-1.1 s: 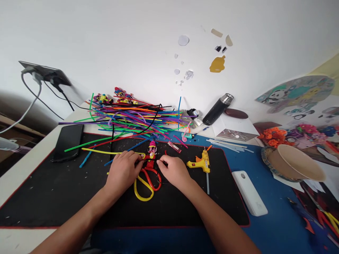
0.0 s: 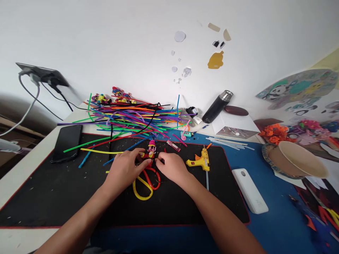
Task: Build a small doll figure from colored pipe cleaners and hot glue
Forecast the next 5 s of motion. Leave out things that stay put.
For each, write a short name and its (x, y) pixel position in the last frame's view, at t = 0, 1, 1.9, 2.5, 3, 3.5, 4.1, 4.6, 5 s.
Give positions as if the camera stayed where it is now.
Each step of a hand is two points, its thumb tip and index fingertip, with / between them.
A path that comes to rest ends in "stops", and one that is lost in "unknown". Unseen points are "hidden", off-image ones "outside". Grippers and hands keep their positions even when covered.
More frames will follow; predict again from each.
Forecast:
red pipe-cleaner doll with pink hat: (150, 153) (150, 153) (142, 162) (143, 164) (145, 165) (148, 162) (154, 166) (152, 169) (152, 170)
short black pipe cleaner: (157, 159) (158, 161) (148, 170) hidden hidden hidden (158, 171) (157, 173) (155, 175)
left hand: (149, 159)/(145, 152) (149, 158)/(147, 154) (141, 174)/(141, 160) (143, 175)/(143, 162) (145, 175)/(145, 164) (148, 170)/(147, 160) (149, 174)/(150, 169) (148, 174)/(148, 171) (147, 173)/(148, 173)
right hand: (157, 159)/(158, 163) (155, 161)/(157, 164) (143, 176)/(143, 164) (146, 173)/(143, 175) (143, 176)/(144, 175) (146, 170)/(149, 172) (157, 171)/(160, 176) (155, 174)/(159, 178) (155, 175)/(158, 180)

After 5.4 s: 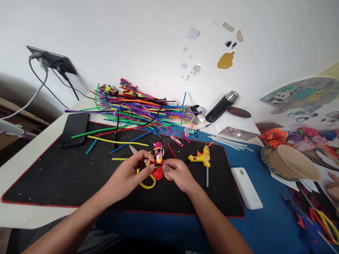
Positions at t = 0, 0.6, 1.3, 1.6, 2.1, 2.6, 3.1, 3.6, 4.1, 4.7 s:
left hand: (156, 163)/(154, 163) (162, 173)/(158, 164) (155, 171)/(157, 168) (154, 172)/(157, 171) (156, 171)/(158, 170) (161, 174)/(158, 171) (159, 173)/(157, 171) (159, 172)/(157, 171) (158, 176)/(160, 173) (156, 174)/(159, 172)
right hand: (161, 165)/(162, 172) (162, 166)/(160, 170) (163, 169)/(161, 173) (163, 171)/(160, 173) (164, 171)/(161, 174) (162, 172)/(159, 174) (162, 173)/(159, 174) (161, 172)/(159, 175) (164, 172)/(160, 174) (164, 174)/(160, 176)

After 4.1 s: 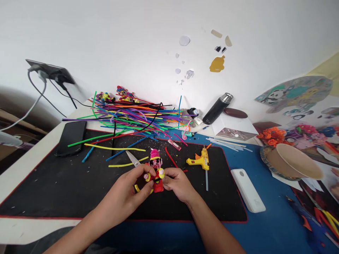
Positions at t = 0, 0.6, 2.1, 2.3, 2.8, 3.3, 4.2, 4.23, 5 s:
red pipe-cleaner doll with pink hat: (156, 171) (157, 172) (155, 168) (154, 168) (153, 168) (153, 170) (154, 172) (154, 172) (160, 165)
left hand: (154, 181)/(156, 178) (152, 180)/(156, 177) (154, 174)/(153, 174) (155, 171)/(151, 175) (152, 169)/(149, 175) (152, 172)/(148, 175) (151, 174)/(148, 177) (152, 173)/(148, 176) (153, 178)/(155, 171)
right hand: (160, 177)/(157, 180) (161, 179)/(157, 181) (159, 174)/(160, 181) (158, 173)/(158, 180) (155, 174)/(155, 181) (158, 175)/(160, 184) (157, 177)/(159, 182) (157, 177)/(160, 182) (164, 171)/(167, 177)

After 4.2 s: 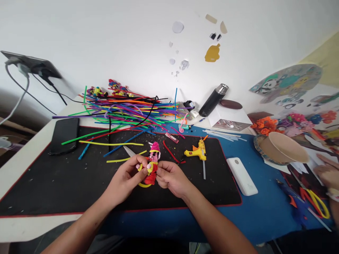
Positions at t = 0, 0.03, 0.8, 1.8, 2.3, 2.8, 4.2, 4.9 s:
red pipe-cleaner doll with pink hat: (152, 164) (152, 164) (158, 157) (156, 159) (158, 158) (159, 156) (147, 164) (143, 163)
left hand: (150, 166)/(147, 169) (150, 166)/(147, 169) (152, 169)/(153, 163) (159, 167)/(156, 159) (159, 165)/(159, 159) (161, 164)/(161, 159) (154, 170)/(153, 155) (150, 169)/(149, 153)
right hand: (156, 169)/(158, 174) (156, 169)/(159, 174) (162, 163)/(166, 169) (160, 166)/(161, 169) (161, 164)/(162, 168) (163, 163)/(161, 165) (151, 169)/(154, 174) (148, 176)/(149, 172)

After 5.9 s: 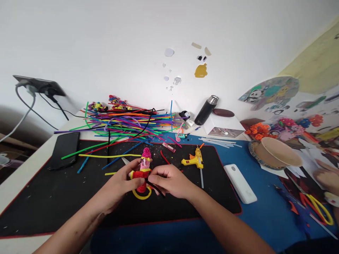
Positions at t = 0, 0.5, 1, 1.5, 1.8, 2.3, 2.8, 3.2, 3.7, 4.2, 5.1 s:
red pipe-cleaner doll with pink hat: (143, 170) (143, 173) (144, 173) (145, 172) (147, 174) (147, 175) (148, 176) (146, 173) (155, 177) (150, 173) (153, 169)
short black pipe cleaner: (154, 183) (153, 182) (155, 179) (157, 179) (159, 177) (158, 177) (160, 179) (160, 174) (160, 172) (161, 170) (162, 169)
left hand: (148, 178)/(148, 162) (145, 178)/(149, 165) (145, 176)/(152, 162) (146, 176)/(151, 166) (149, 177)/(152, 170) (149, 180)/(153, 172) (151, 181)/(154, 171) (152, 180)/(150, 165) (149, 183)/(159, 166) (155, 182)/(154, 163) (150, 184)/(151, 161)
right hand: (146, 177)/(152, 186) (151, 177)/(148, 180) (155, 179)/(150, 176) (151, 183)/(148, 179) (151, 179)/(151, 179) (151, 180)/(149, 178) (152, 181)/(149, 182) (152, 178)/(152, 182) (153, 175)/(158, 181) (154, 172)/(157, 179) (156, 172)/(157, 177)

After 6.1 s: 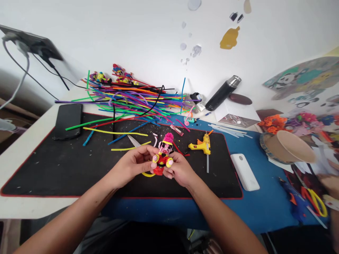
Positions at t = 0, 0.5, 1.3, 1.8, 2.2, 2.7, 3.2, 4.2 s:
red pipe-cleaner doll with pink hat: (163, 156) (163, 158) (158, 154) (159, 156) (157, 154) (156, 154) (148, 151) (152, 159)
left hand: (159, 164)/(160, 154) (158, 163)/(160, 154) (153, 164)/(158, 157) (152, 163)/(158, 161) (153, 160)/(156, 162) (153, 157)/(153, 161) (142, 154)/(145, 155) (143, 162)/(150, 157)
right hand: (160, 161)/(166, 165) (159, 163)/(164, 166) (158, 156)/(160, 160) (157, 158)/(160, 162) (156, 158)/(159, 163) (157, 159)/(157, 161) (172, 150)/(164, 151) (164, 153)/(162, 152)

